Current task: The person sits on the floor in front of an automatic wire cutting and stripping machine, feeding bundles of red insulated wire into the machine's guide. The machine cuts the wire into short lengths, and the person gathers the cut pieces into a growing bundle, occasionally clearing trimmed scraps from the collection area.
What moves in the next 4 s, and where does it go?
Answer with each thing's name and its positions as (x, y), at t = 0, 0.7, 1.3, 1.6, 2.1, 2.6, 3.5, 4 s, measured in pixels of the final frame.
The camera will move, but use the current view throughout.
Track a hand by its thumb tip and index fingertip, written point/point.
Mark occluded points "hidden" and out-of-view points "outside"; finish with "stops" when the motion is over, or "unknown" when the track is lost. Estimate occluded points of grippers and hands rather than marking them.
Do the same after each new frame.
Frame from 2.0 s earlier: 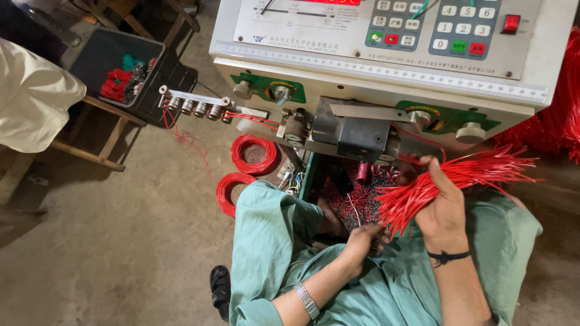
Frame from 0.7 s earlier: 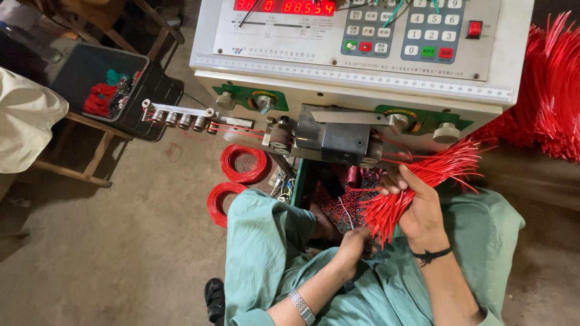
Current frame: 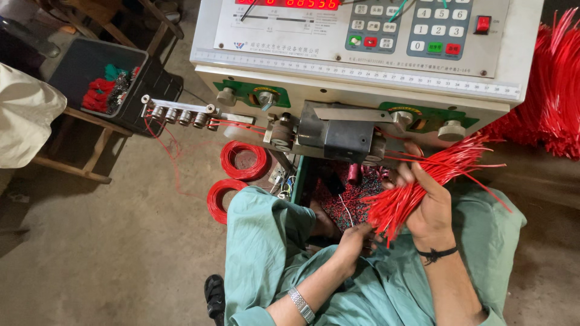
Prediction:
right hand: (418, 164)/(408, 146) (423, 171)/(412, 168) (420, 160)/(410, 160) (420, 178)/(411, 167) (417, 175)/(408, 159) (410, 168)/(403, 155) (413, 163)/(410, 162) (415, 165)/(412, 155)

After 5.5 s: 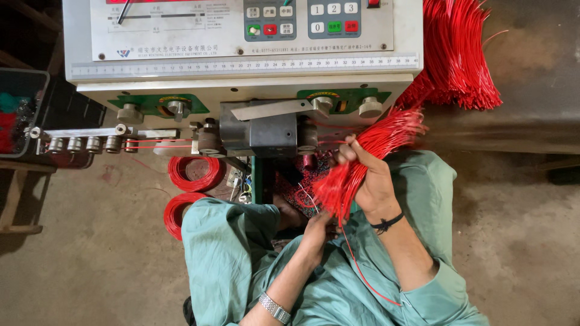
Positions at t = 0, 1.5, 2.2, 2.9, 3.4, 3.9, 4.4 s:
right hand: (357, 143)/(351, 141) (356, 140)/(346, 140) (348, 151)/(336, 137) (353, 152)/(339, 143) (347, 147)/(343, 152) (354, 153)/(344, 142) (348, 149)/(345, 156)

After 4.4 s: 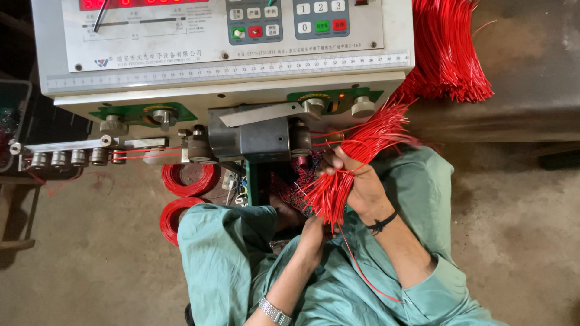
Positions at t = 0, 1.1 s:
right hand: (342, 148)/(340, 155) (350, 153)/(339, 141)

